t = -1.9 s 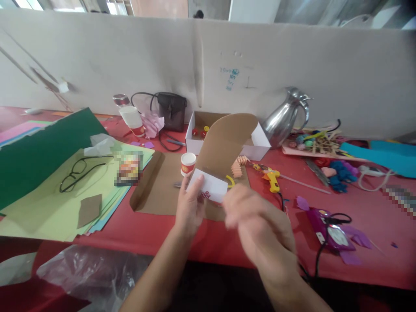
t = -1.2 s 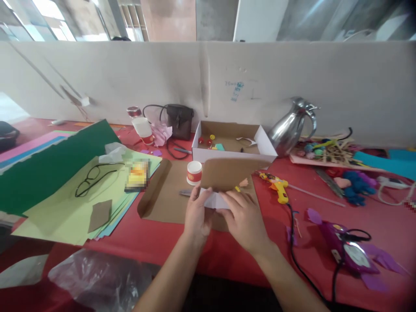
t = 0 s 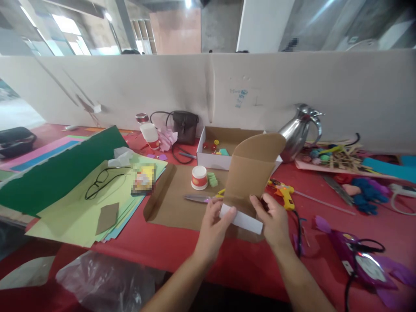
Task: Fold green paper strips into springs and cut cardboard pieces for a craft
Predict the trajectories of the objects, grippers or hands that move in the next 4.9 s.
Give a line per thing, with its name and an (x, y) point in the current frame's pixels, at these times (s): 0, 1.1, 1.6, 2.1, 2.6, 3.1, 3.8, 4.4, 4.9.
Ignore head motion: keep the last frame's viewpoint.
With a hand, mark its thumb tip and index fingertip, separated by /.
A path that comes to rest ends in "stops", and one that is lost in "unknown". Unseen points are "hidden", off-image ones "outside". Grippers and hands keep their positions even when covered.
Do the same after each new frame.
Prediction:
long brown and white cardboard strip with rounded end: (247, 179) (245, 183) (248, 176) (240, 173) (244, 170) (236, 172) (246, 227) (232, 240) (248, 253)
left hand: (234, 210)/(233, 204) (232, 229)/(233, 236) (241, 247)/(238, 239) (233, 227)/(227, 233) (235, 204)/(229, 204) (237, 201)/(227, 193) (229, 201)/(232, 190) (213, 197)/(207, 193) (225, 211)/(222, 198)
right hand: (252, 197)/(258, 209) (250, 195)/(248, 197) (255, 186)/(252, 189) unknown

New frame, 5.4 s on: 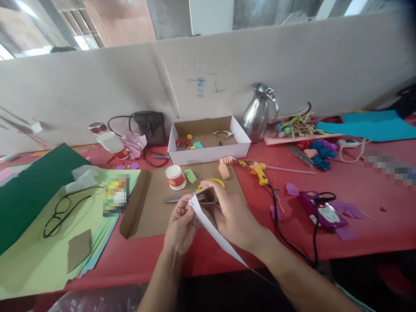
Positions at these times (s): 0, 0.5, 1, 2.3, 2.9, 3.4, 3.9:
long brown and white cardboard strip with rounded end: (220, 240) (220, 235) (220, 224) (214, 217) (214, 223) (220, 231) (233, 249)
left hand: (194, 208)/(192, 199) (193, 205)/(193, 196) (195, 207)/(195, 197) (193, 200)/(188, 198) (189, 202)/(187, 198) (187, 204)/(188, 194) (206, 221)/(215, 202)
right hand: (211, 207)/(201, 184) (210, 200)/(213, 182) (216, 196)/(221, 209) (209, 201)/(211, 204) (209, 207)/(211, 211) (214, 198)/(221, 207) (214, 200)/(212, 201)

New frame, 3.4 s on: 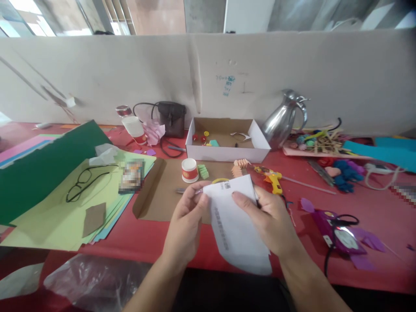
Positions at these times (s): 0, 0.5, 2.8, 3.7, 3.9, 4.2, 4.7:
long brown and white cardboard strip with rounded end: (237, 227) (246, 247) (177, 246) (178, 183) (189, 177) (199, 167) (180, 174)
left hand: (207, 195)/(207, 186) (219, 215)/(233, 198) (206, 217)/(204, 205) (205, 208)/(202, 204) (206, 203)/(203, 196) (207, 202)/(198, 184) (191, 196)/(190, 200)
right hand: (236, 194)/(238, 205) (232, 197)/(228, 197) (212, 207)/(214, 205) (213, 206)/(214, 202) (216, 200)/(218, 202) (218, 202)/(223, 189) (227, 209)/(228, 206)

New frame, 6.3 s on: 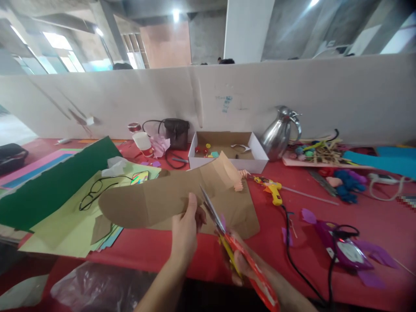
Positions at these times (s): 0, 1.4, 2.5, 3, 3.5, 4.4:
long brown and white cardboard strip with rounded end: (166, 196) (185, 205) hidden (105, 224) stops
small brown and white cardboard piece: hidden hidden (227, 198) (224, 194) (215, 185) (213, 191)
scissors with yellow and red handles: (226, 236) (228, 217) (223, 227) stops
left hand: (193, 195)/(200, 219) (209, 207)/(209, 225) unknown
right hand: (232, 250)/(218, 239) (229, 211)/(220, 228) (241, 214)/(241, 211) (241, 192)/(239, 187) (233, 190)/(226, 184) (229, 198)/(224, 191)

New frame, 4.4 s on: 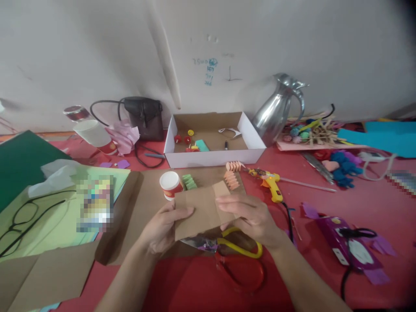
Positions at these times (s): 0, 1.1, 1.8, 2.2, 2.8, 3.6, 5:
small brown and white cardboard piece: (202, 209) (202, 200) (204, 212) (204, 212) (208, 219) (210, 221) (201, 199)
left hand: (195, 210)/(196, 202) (198, 206)/(184, 197) (209, 216)/(209, 205) (209, 217)/(208, 206) (212, 218)/(214, 200) (214, 222)/(216, 213) (194, 201)/(194, 194)
right hand: (226, 218)/(218, 209) (212, 221)/(206, 214) (218, 217)/(209, 223) (217, 220)/(210, 224) (218, 211)/(214, 209) (228, 212)/(224, 205) (215, 221)/(219, 200)

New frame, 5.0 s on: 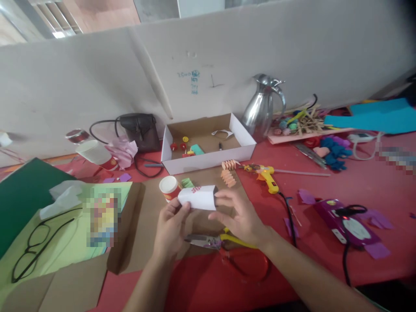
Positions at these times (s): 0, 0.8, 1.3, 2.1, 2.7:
small brown and white cardboard piece: (198, 198) (212, 202) (208, 200) (202, 197) (213, 220)
left hand: (192, 201)/(192, 195) (208, 210)/(207, 204) (203, 202)/(204, 198) (198, 209)/(195, 194) (208, 245)/(190, 205)
right hand: (212, 216)/(214, 197) (219, 206)/(211, 189) (212, 211)/(210, 190) (219, 209)/(219, 210) (238, 240)/(227, 200)

